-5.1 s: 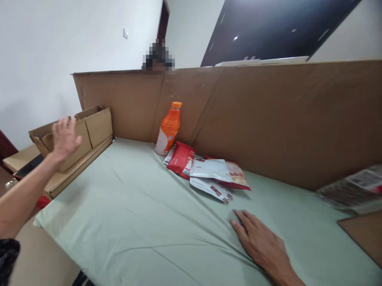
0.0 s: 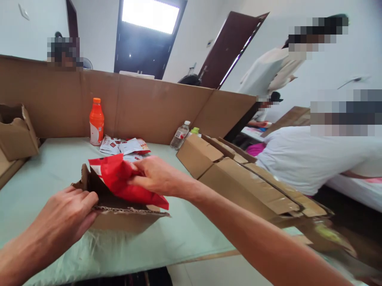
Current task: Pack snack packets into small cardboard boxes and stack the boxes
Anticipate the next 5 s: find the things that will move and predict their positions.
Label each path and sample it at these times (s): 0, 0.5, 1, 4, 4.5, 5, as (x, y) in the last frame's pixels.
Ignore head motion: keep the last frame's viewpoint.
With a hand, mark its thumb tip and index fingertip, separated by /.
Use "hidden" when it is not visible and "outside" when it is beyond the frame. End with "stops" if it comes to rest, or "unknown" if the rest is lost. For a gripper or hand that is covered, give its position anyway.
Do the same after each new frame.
small taped cardboard box: (119, 205) (125, 202) (125, 202) hidden hidden (133, 209)
red snack packet: (127, 181) (120, 196) (111, 207) (136, 208) stops
white and brown snack packet: (110, 145) (110, 145) (110, 145) (159, 181) (160, 177) (184, 154)
left hand: (92, 205)/(91, 216) (93, 206)/(99, 207) (99, 212)/(102, 216) unknown
right hand: (129, 180)/(133, 186) (133, 195)/(132, 196) (120, 208)/(121, 210) (172, 200)/(159, 180) (167, 187)/(160, 184) (176, 173)/(170, 174)

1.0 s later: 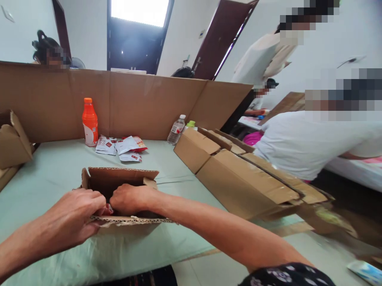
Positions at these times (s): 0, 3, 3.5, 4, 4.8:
small taped cardboard box: (119, 205) hidden hidden (128, 211) (128, 205)
red snack packet: (107, 210) (131, 209) stops
white and brown snack packet: (106, 145) (157, 178) (158, 175) (176, 152) (124, 197)
right hand: (116, 210)/(118, 213) (170, 197)/(157, 178) (165, 184)/(158, 181) (169, 172)/(163, 173) (145, 154)/(139, 152)

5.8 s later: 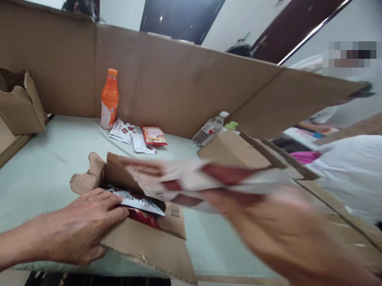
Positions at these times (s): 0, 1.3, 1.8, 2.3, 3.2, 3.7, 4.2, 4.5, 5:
small taped cardboard box: (137, 211) hidden hidden (142, 199) (141, 205) (133, 195) (157, 190) (211, 151) (214, 147)
red snack packet: (154, 136) (153, 132) (142, 127) stops
white and brown snack packet: (206, 183) (139, 191) (139, 191) (139, 191) hidden hidden hidden hidden hidden
right hand: (180, 198)/(163, 195) (155, 133)/(158, 132) (164, 153)/(160, 152) (178, 181)/(177, 169) (189, 188)/(165, 187) (156, 232)/(149, 194) (177, 219)/(174, 191) (213, 162)/(224, 152) (216, 157)/(236, 146)

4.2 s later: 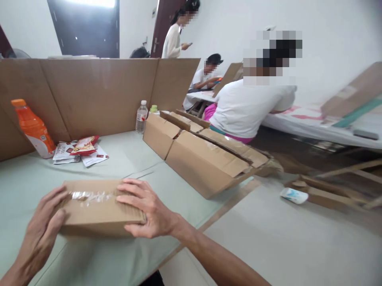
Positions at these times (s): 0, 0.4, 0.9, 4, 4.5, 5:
small taped cardboard box: (101, 208) (145, 145) (147, 140) (150, 143) stops
red snack packet: (84, 146) (84, 146) (84, 146) (115, 182) (126, 181) hidden
left hand: (61, 207)/(66, 191) (134, 173)/(128, 156) (151, 165)/(148, 155) unknown
right hand: (127, 227)/(114, 201) (149, 153)/(152, 141) (149, 148)/(157, 133) (125, 182)/(131, 194) (137, 190)/(128, 182) unknown

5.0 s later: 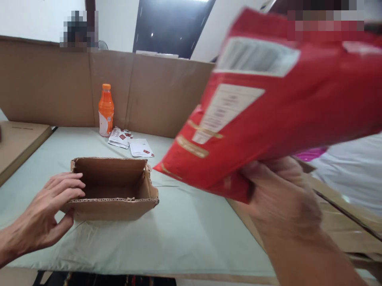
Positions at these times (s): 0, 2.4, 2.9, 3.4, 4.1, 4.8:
small worn cardboard box: (113, 189) hidden hidden hidden (125, 196) (121, 192)
white and brown snack packet: (120, 137) (173, 180) (170, 183) (163, 176) (183, 148) (120, 192)
white and brown snack packet: (118, 144) (161, 180) (168, 190) stops

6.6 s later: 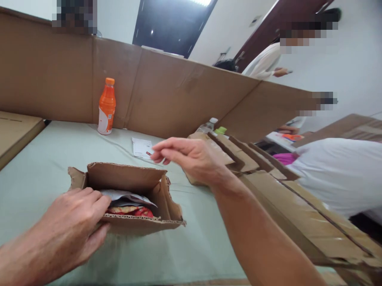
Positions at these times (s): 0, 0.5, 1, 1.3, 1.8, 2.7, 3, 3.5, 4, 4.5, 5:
white and brown snack packet: (143, 149) (143, 147) (144, 155) (142, 155) (136, 165) (118, 196) (132, 191) (132, 191) (132, 191) (132, 191) hidden
right hand: (153, 153)/(143, 154) (138, 152)/(148, 147) (148, 150)/(149, 151) (146, 160)/(148, 157) unknown

